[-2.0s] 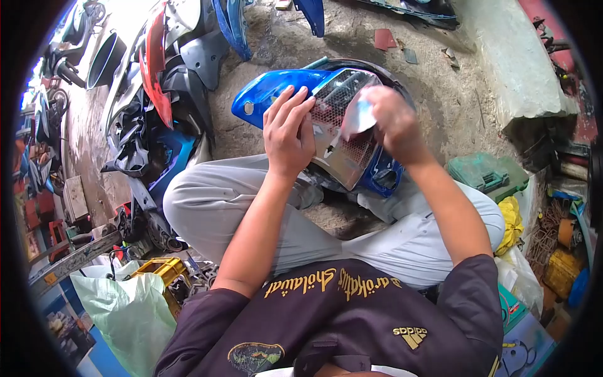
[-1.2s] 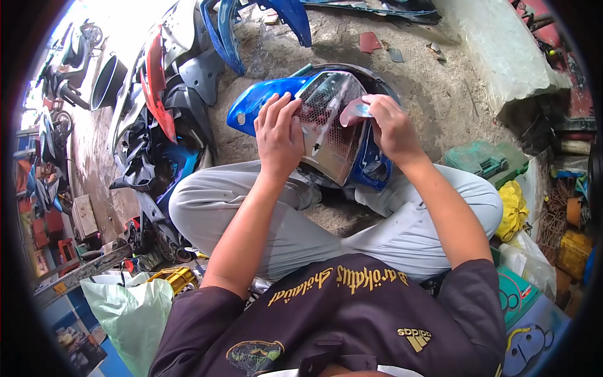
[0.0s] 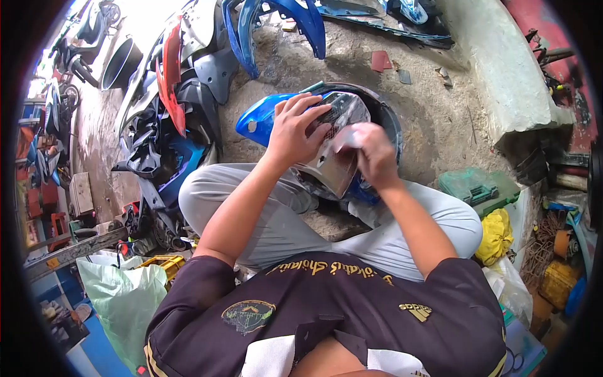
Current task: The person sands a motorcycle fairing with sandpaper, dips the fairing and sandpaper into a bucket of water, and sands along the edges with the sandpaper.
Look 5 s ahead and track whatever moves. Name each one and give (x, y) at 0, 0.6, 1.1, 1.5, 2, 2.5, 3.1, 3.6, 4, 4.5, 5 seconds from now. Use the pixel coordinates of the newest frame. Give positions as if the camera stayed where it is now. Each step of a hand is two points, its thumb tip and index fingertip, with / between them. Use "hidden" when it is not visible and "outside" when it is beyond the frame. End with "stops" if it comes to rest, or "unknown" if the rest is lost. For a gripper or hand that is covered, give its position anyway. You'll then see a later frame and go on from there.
red and grey sandpaper piece: (346, 139) (353, 130) (337, 148) (360, 126) (357, 135) (340, 153) (334, 156) (338, 151) (323, 160) (356, 129) (347, 162)
right hand: (359, 143)/(357, 134) (368, 140)/(364, 129) (355, 150)/(350, 138) (367, 138)/(365, 126) (369, 144)/(367, 135) (353, 160)/(351, 150) (351, 159)/(348, 150) (350, 160)/(348, 147) (341, 162)/(336, 156) (369, 137)/(366, 128) (364, 164)/(361, 157)

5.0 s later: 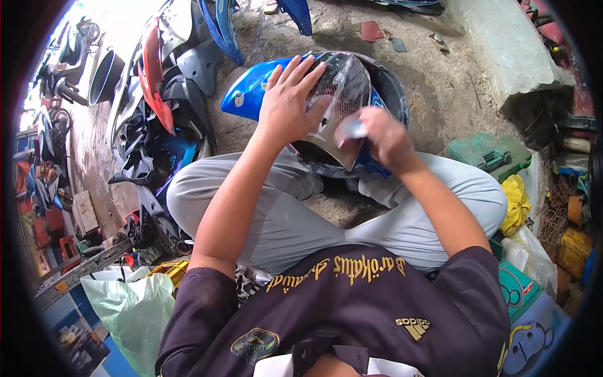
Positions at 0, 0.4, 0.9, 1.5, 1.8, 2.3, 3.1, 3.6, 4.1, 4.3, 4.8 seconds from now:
blue and silver motorcycle fairing: (330, 107) (331, 106) (330, 102) (331, 100) (330, 99) (322, 104) (322, 102) (318, 96) stops
red and grey sandpaper piece: (350, 131) (351, 120) (345, 127) (331, 132) (324, 142) (357, 87) (350, 93) (327, 139) (351, 73) (326, 136) (354, 60)
left hand: (326, 98)/(323, 63) (326, 97)/(322, 64) (324, 97)/(323, 65) (325, 97)/(322, 65) (322, 96)/(322, 66) (310, 88)/(314, 69) (305, 90)/(302, 69) stops
right hand: (369, 132)/(365, 123) (366, 129)/(362, 120) (357, 124)/(358, 120) (347, 136)/(342, 127) (339, 141)/(334, 131) (362, 93)/(361, 83) (354, 107)/(355, 99) (340, 133)/(332, 125) (358, 84)/(352, 74) (338, 131)/(333, 122) (354, 74)/(349, 62)

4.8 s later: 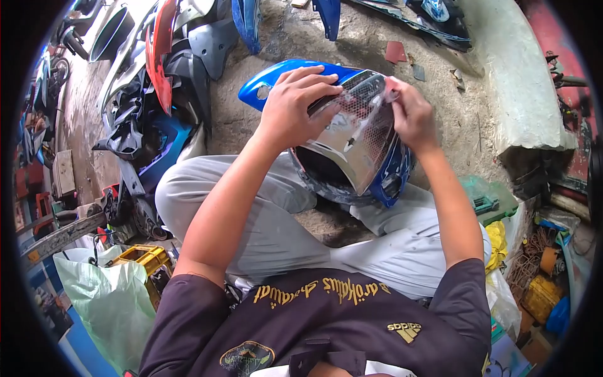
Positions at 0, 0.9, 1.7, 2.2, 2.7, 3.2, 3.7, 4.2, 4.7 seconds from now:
blue and silver motorcycle fairing: (345, 119) (349, 107) (349, 108) (343, 113) (348, 121) (349, 119) (347, 121) (341, 145) (344, 140)
red and grey sandpaper piece: (389, 91) (314, 137) (312, 137) (344, 134) (392, 93) (369, 126) (411, 107) (399, 134) (382, 149)
left hand: (333, 110)/(337, 92) (307, 95)/(324, 86) (303, 97)/(322, 88) (306, 94)/(323, 87) (308, 95)/(323, 88) (309, 92)/(325, 86) (315, 97)/(331, 87) (353, 147)/(360, 102) (353, 157)/(364, 102)
right hand: (385, 106)/(384, 93) (335, 142)/(324, 133) (328, 139)/(315, 128) (354, 140)/(342, 125) (384, 113)/(386, 93) (369, 135)/(369, 118) (400, 113)/(401, 111) (391, 146)/(391, 138) (389, 155)/(384, 137)

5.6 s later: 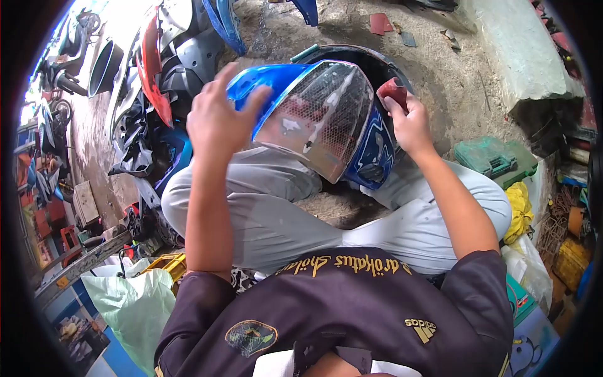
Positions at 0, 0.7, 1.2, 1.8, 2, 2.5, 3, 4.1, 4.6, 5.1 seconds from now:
blue and silver motorcycle fairing: (318, 117) (337, 92) (327, 66) (327, 96) (333, 92) (347, 89) (338, 85) (334, 90) (310, 106) (316, 106)
red and grey sandpaper piece: (392, 93) (432, 95) (406, 91) (404, 94) (396, 99) (369, 136) hidden hidden hidden hidden
left hand: (267, 91)/(233, 69) (264, 4)/outside (284, 13)/(255, 0) (287, 43)/(265, 28) (289, 48)/(263, 34) (328, 118)/(344, 106) (324, 116)/(339, 104) (327, 118)/(314, 121) (301, 137)/(295, 140) (306, 133)/(297, 153)
right hand: (387, 99)/(383, 92) (415, 89)/(410, 83) (399, 92)/(398, 92) (394, 103)/(393, 100) (392, 105)/(391, 103) (377, 142)/(372, 138) (359, 153)/(364, 149) (353, 108)/(353, 109) (371, 99)/(362, 97) (379, 72)/(371, 76)

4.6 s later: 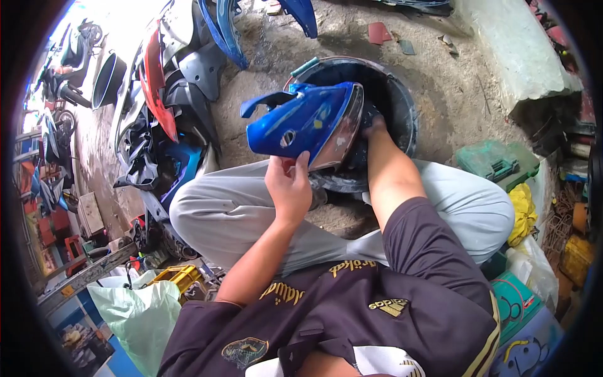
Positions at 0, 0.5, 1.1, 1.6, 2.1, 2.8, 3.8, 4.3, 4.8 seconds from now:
blue and silver motorcycle fairing: (313, 121) (319, 121) (345, 110) (321, 116) (316, 111) stops
left hand: (305, 152)/(299, 154) (309, 147)/(301, 167) (346, 161)/(353, 148) (336, 159)/(325, 135) (325, 151)/(309, 134) (323, 147)/(312, 135) (324, 147)/(313, 136) (325, 145)/(324, 146) (322, 142)/(323, 145)
right hand: (372, 109)/(364, 107) (379, 83)/(372, 87) (377, 92)/(367, 91) (382, 99)/(375, 99) (372, 111)/(365, 107) (393, 97)/(381, 103) (394, 113)/(378, 114) (377, 101)/(369, 105) (370, 111)/(363, 110)

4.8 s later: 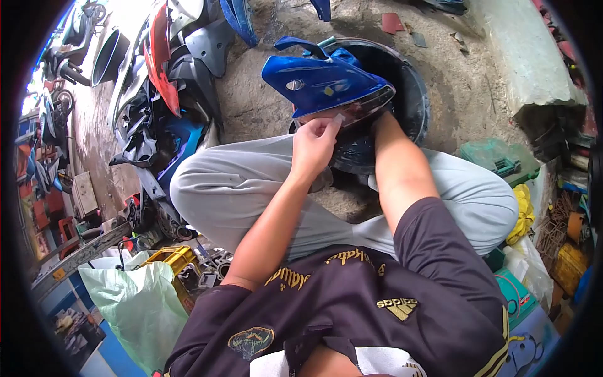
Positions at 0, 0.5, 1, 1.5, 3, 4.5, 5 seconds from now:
blue and silver motorcycle fairing: (330, 88) (331, 85) (329, 86) (329, 85) (340, 76) (362, 105) (366, 79)
left hand: (336, 120)/(335, 124) (337, 116)/(335, 120) (336, 117)/(333, 119) (337, 117)/(335, 118) (342, 118)/(344, 115) (337, 106)/(334, 110) (327, 96)/(334, 96)
right hand: (379, 97)/(372, 95) (399, 101)/(388, 101) (405, 76)/(396, 81) (374, 95)/(367, 92) (375, 142)/(376, 139) (374, 100)/(363, 98) (395, 106)/(383, 95)

